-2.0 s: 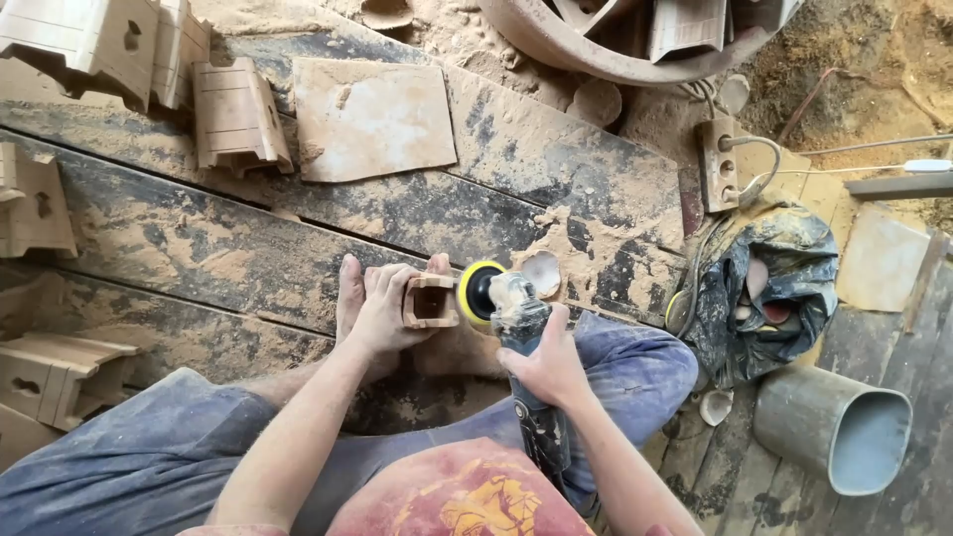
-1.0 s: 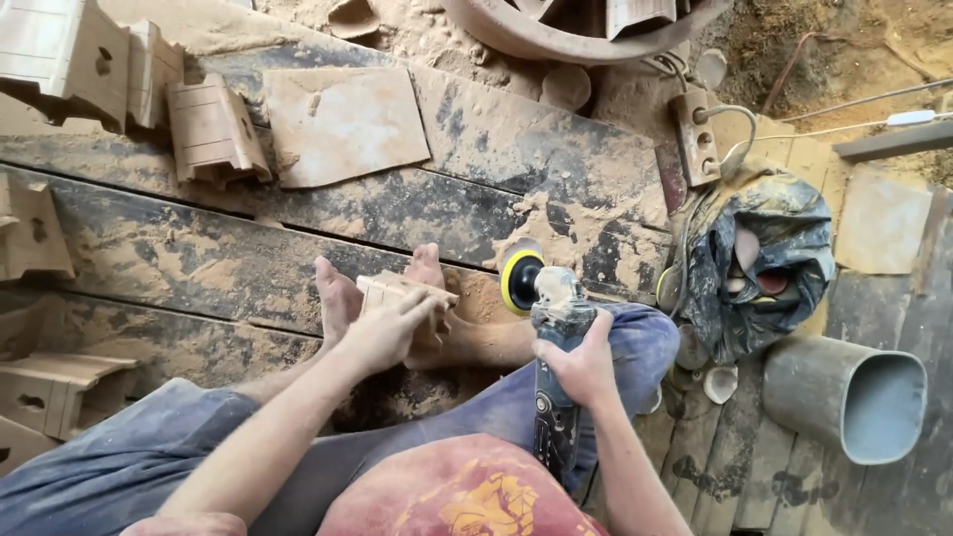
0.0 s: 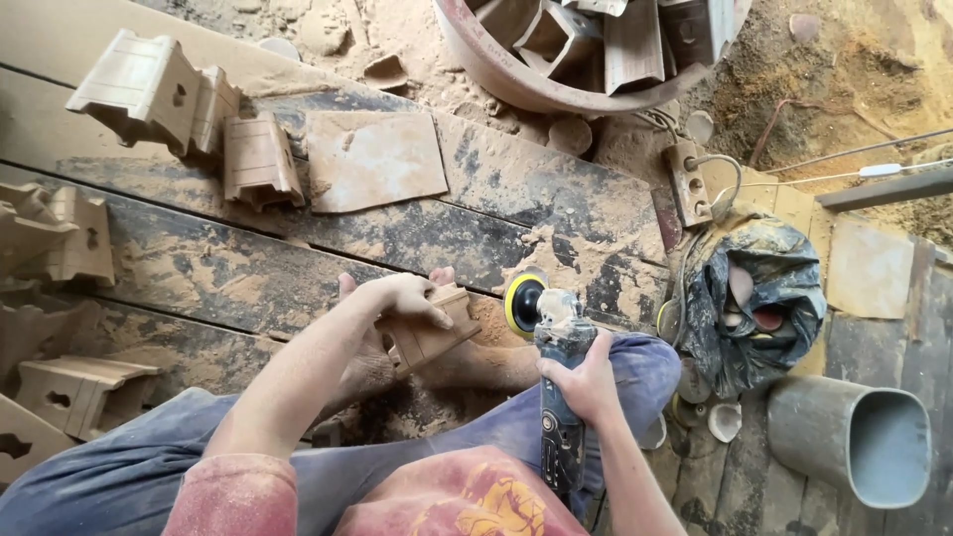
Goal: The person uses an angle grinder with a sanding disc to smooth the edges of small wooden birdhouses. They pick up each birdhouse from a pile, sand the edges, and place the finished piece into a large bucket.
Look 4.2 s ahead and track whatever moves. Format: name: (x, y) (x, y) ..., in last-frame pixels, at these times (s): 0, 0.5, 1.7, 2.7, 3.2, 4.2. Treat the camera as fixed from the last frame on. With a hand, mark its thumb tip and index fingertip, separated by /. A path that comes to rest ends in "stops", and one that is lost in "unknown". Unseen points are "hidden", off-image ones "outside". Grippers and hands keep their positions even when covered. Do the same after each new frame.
angle grinder with yellow sanding disc: (560, 362) (558, 364) (493, 352) (504, 333) (491, 320) (554, 335)
small wooden birdhouse: (429, 328) (426, 299) (416, 290) (415, 288) (413, 288) (421, 264)
left hand: (453, 334)/(433, 310) (427, 328)/(414, 275) (424, 321)/(398, 260) (426, 316)/(395, 260) (429, 317)/(400, 259) (439, 279)/(413, 250)
right hand: (540, 359)/(586, 330) (536, 361)/(579, 331) (474, 369)/(509, 329) (479, 343)/(518, 310) (466, 334)/(506, 297) (531, 337)/(573, 316)

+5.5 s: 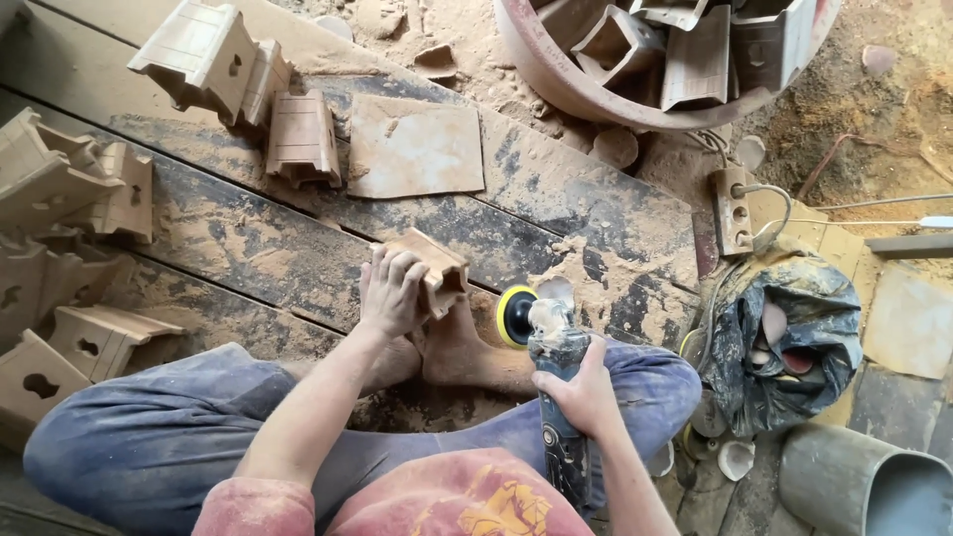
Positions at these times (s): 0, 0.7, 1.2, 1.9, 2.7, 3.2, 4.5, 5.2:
angle grinder with yellow sanding disc: (558, 372) (526, 374) (511, 371) (508, 366) (507, 367) (555, 369) (569, 352) (570, 358)
small wooden birdhouse: (426, 271) (428, 272) (433, 270) (433, 269) (430, 269) (429, 266) (429, 147) (431, 145)
left hand: (424, 304)/(424, 262) (414, 311)/(432, 265) (416, 312)/(435, 265) (416, 311)/(434, 266) (417, 313)/(433, 270) (421, 303)/(429, 249) (390, 89)/(375, 100) (438, 185)/(436, 106)
right hand: (534, 374)/(582, 340) (503, 385)/(542, 352) (487, 383)/(523, 355) (491, 382)/(523, 345) (488, 384)/(521, 352) (532, 372)/(575, 343) (553, 354)/(587, 334) (552, 363)/(587, 340)

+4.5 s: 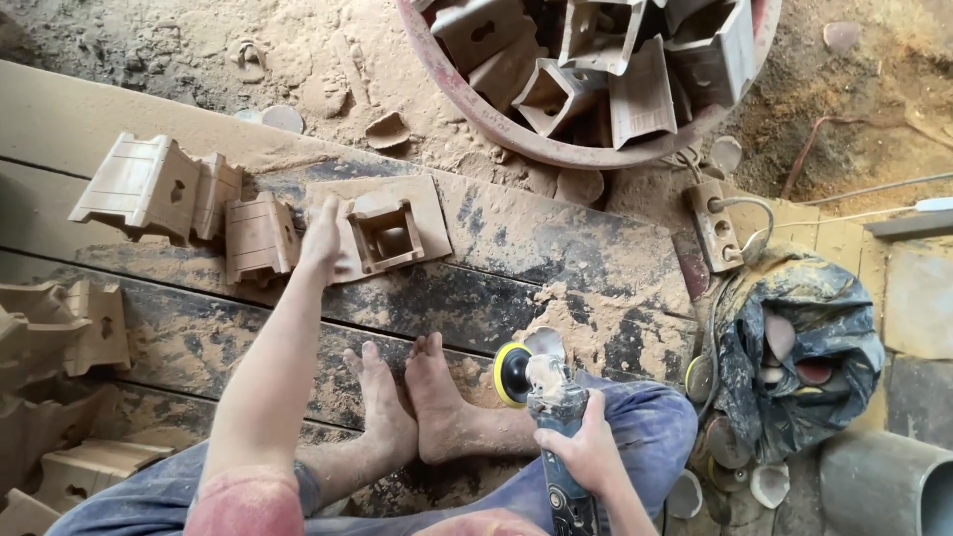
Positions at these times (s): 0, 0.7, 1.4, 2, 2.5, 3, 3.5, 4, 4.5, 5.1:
angle grinder with yellow sanding disc: (558, 426) (559, 433) (552, 434) (558, 434) (583, 446) (555, 447) (521, 450) (495, 448) (513, 446) (519, 448)
small wooden birdhouse: (384, 234) (385, 232) (387, 234) (385, 240) (392, 233) (410, 324) (411, 363) (417, 370) stops
left hand: (331, 192)/(323, 197) (399, 270)/(384, 194) (399, 271)/(381, 197) (405, 230)/(380, 200) (413, 253)/(397, 228) (389, 351)/(393, 281) (416, 400)/(393, 342) stops
right hand: (540, 433)/(576, 400) (540, 444)/(576, 407) (533, 443)/(570, 407) (540, 443)/(575, 409) (558, 454)/(608, 419) (533, 458)/(574, 412) (493, 466)/(537, 412) (473, 471)/(510, 414) (487, 465)/(530, 414) (493, 462)/(537, 415)

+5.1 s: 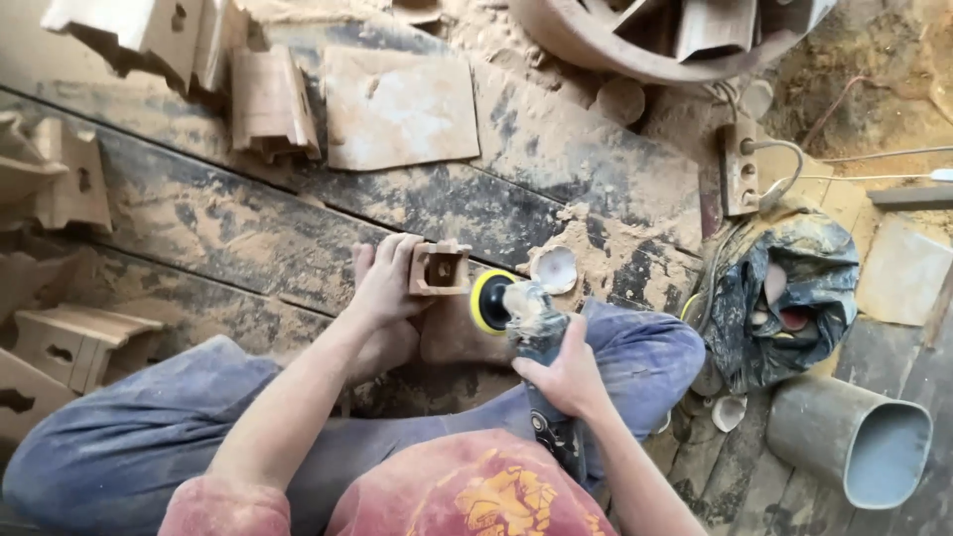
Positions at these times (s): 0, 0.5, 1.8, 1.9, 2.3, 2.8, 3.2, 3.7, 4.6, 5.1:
angle grinder with yellow sanding disc: (541, 348) (583, 337) (580, 327) (577, 329) (576, 330) (578, 335) (583, 335) (545, 336) (509, 329) (522, 329)
small wooden birdhouse: (438, 270) (423, 158) (426, 104) (426, 106) (425, 107) (408, 93) (429, 160) (419, 257) stops
left hand: (433, 298)/(417, 232) (416, 121)/(408, 153) (427, 143)/(423, 63) (424, 144)/(423, 61) (426, 149)/(423, 63) (491, 143)/(497, 64) (427, 199)/(439, 125) (405, 291)/(412, 231) (419, 293)/(406, 230) (427, 286)/(404, 228)
right hand: (516, 359)/(559, 321) (563, 341)/(603, 316) (561, 336)/(595, 312) (558, 337)/(593, 311) (558, 339)/(593, 313) (558, 342)/(601, 313) (562, 339)/(604, 314) (526, 354)/(562, 313) (485, 346)/(521, 302) (500, 339)/(536, 299)

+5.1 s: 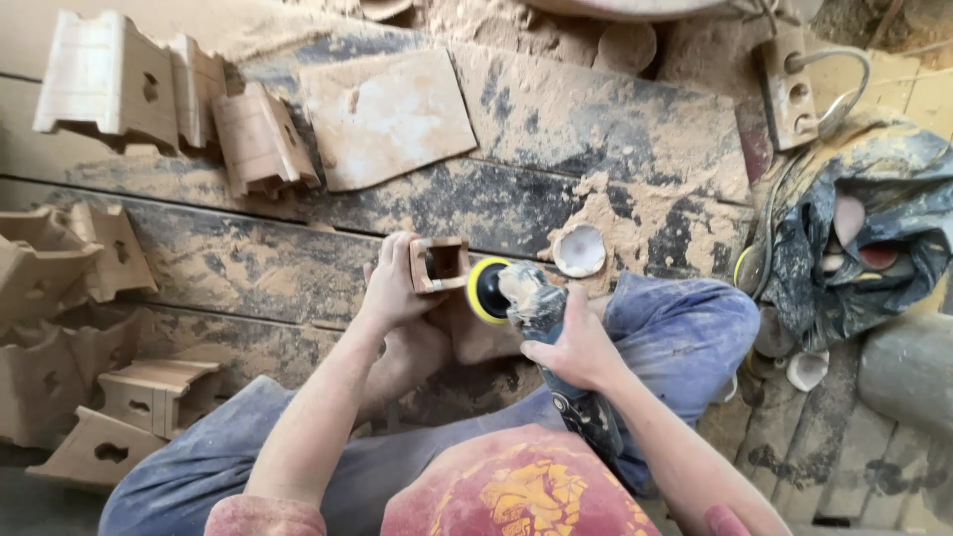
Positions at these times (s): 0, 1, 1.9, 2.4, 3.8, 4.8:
angle grinder with yellow sanding disc: (545, 328) (605, 312) (606, 305) (600, 311) (576, 291) (588, 311)
small wooden birdhouse: (438, 265) (412, 136) (438, 104) (397, 108) (232, 123) (235, 124)
left hand: (448, 289)/(416, 235) (402, 176)/(400, 122) (461, 112)/(448, 24) (388, 153)/(360, 61) (294, 146)/(223, 135) (186, 347)/(133, 419)
right hand: (521, 343)/(557, 293) (584, 321)/(623, 287) (589, 319)/(619, 284) (580, 324)/(614, 286) (538, 347)/(541, 328) (570, 348)/(616, 294)

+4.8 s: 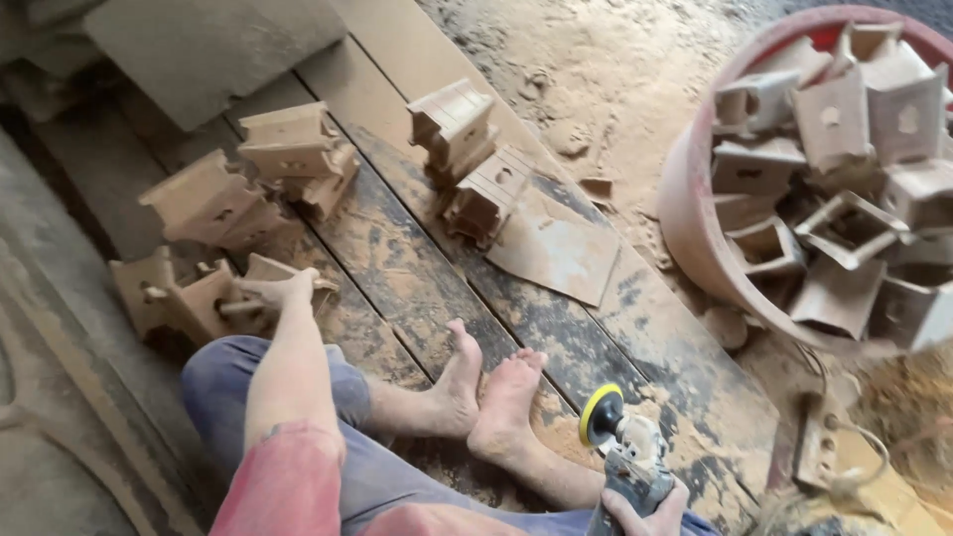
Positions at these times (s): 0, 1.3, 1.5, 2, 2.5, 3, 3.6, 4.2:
angle grinder with yellow sanding disc: (633, 476) (656, 496) (650, 485) (634, 447) (630, 451) (630, 447) (643, 447) (663, 455)
small wooden birdhouse: (280, 290) (595, 369) (590, 357) (596, 349) (598, 348) (593, 349) stops
left hand: (319, 271)/(233, 286) (565, 391)/(590, 342) (566, 381)/(584, 332) (572, 371)/(588, 325) (579, 368)/(590, 323) (570, 370)/(588, 325) stops
right hand: (605, 495)/(660, 481) (633, 492)/(689, 478) (627, 481)/(684, 466) (607, 446)/(663, 424) (608, 451)/(661, 432) (605, 444)/(655, 427) (615, 448)/(665, 435) (635, 447)/(683, 435)

